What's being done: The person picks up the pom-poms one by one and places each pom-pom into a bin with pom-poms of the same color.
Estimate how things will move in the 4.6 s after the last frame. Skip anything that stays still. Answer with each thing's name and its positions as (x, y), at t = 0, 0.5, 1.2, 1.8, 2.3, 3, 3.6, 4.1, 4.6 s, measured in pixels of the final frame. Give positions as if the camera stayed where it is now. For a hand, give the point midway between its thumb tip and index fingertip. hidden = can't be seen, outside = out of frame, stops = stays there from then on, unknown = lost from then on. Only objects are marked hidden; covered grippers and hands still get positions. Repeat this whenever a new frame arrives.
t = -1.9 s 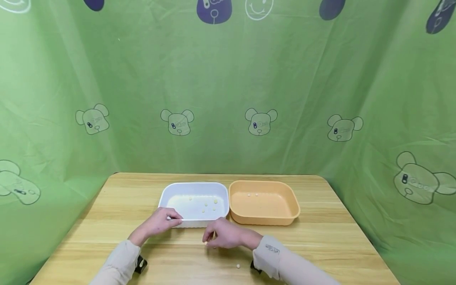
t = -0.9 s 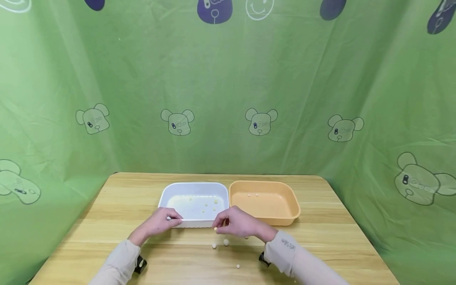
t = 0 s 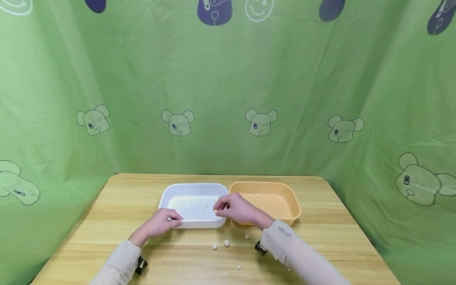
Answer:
small yellow pom-pom: (216, 211) (210, 205) (203, 202) (201, 201) (198, 202) hidden hidden hidden hidden
right hand: (226, 212) (221, 205) (214, 203) (212, 202) (209, 202) (209, 201) (213, 201) (227, 202) (246, 202)

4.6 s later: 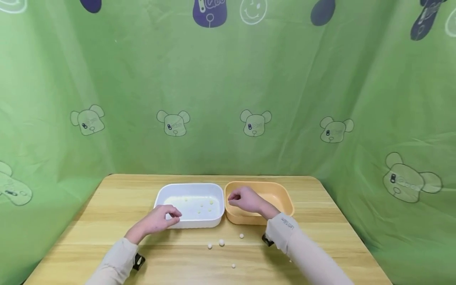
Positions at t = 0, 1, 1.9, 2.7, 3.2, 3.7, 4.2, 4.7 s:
medium white pom-pom: (209, 246) (209, 246) (209, 245) (212, 244) (213, 236) (217, 227) (221, 222) (227, 217)
left hand: (193, 217) (222, 240) (221, 246) (224, 245) (226, 237) (230, 227) (235, 222) (239, 218)
right hand: (240, 200) (282, 216) stops

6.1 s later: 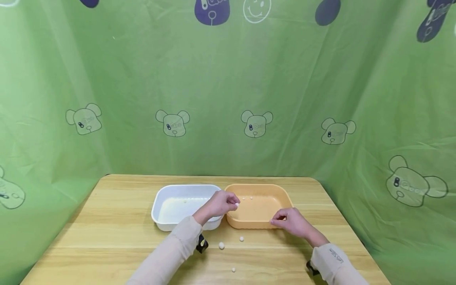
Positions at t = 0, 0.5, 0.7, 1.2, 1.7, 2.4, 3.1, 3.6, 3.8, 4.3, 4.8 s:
medium white pom-pom: (237, 204) (243, 203) (243, 202) (244, 199) (242, 196) (275, 206) stops
left hand: (249, 205) (252, 202) (251, 201) (252, 200) (252, 198) (250, 197) (242, 223) (236, 236) (236, 240) (234, 245) (232, 249)

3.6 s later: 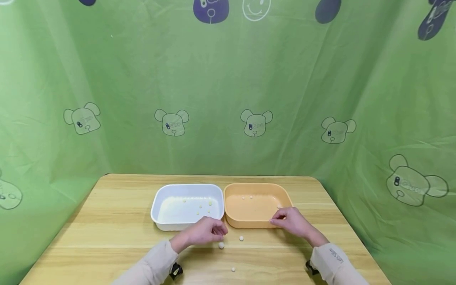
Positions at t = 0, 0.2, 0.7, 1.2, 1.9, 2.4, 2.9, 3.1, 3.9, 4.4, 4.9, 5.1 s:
large white pom-pom: (221, 245) (221, 245) (220, 246) (220, 247) (224, 245) (226, 243) (228, 237) (227, 235) (230, 229) (231, 227) (233, 221) (234, 217)
left hand: (236, 236) (236, 240) (234, 245) (232, 249) (235, 248) (239, 244) (240, 238) (240, 236) (242, 231) (244, 229) (246, 223) (247, 218)

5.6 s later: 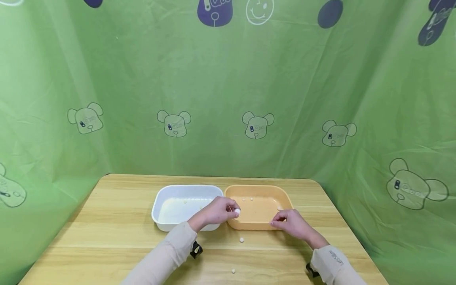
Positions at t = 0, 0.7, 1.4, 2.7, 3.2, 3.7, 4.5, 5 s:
small white pom-pom: (233, 271) (233, 271) (233, 271) (233, 271) (233, 271) (233, 270) (231, 260) (231, 251)
left hand: (250, 213) (252, 210) (250, 205) (244, 257) (243, 268) (244, 270) (241, 259) (242, 250)

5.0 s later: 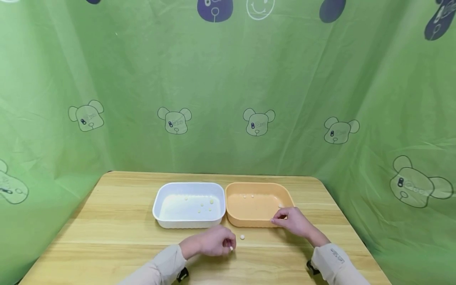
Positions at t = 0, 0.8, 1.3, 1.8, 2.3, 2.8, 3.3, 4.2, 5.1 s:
small white pom-pom: (232, 249) (233, 227) (235, 213) (237, 205) (239, 200) (240, 198) (238, 195) (243, 203) (243, 203)
left hand: (242, 247) (245, 227) (246, 214) (249, 205) (250, 201) (252, 198) (250, 195) (244, 192) (246, 205)

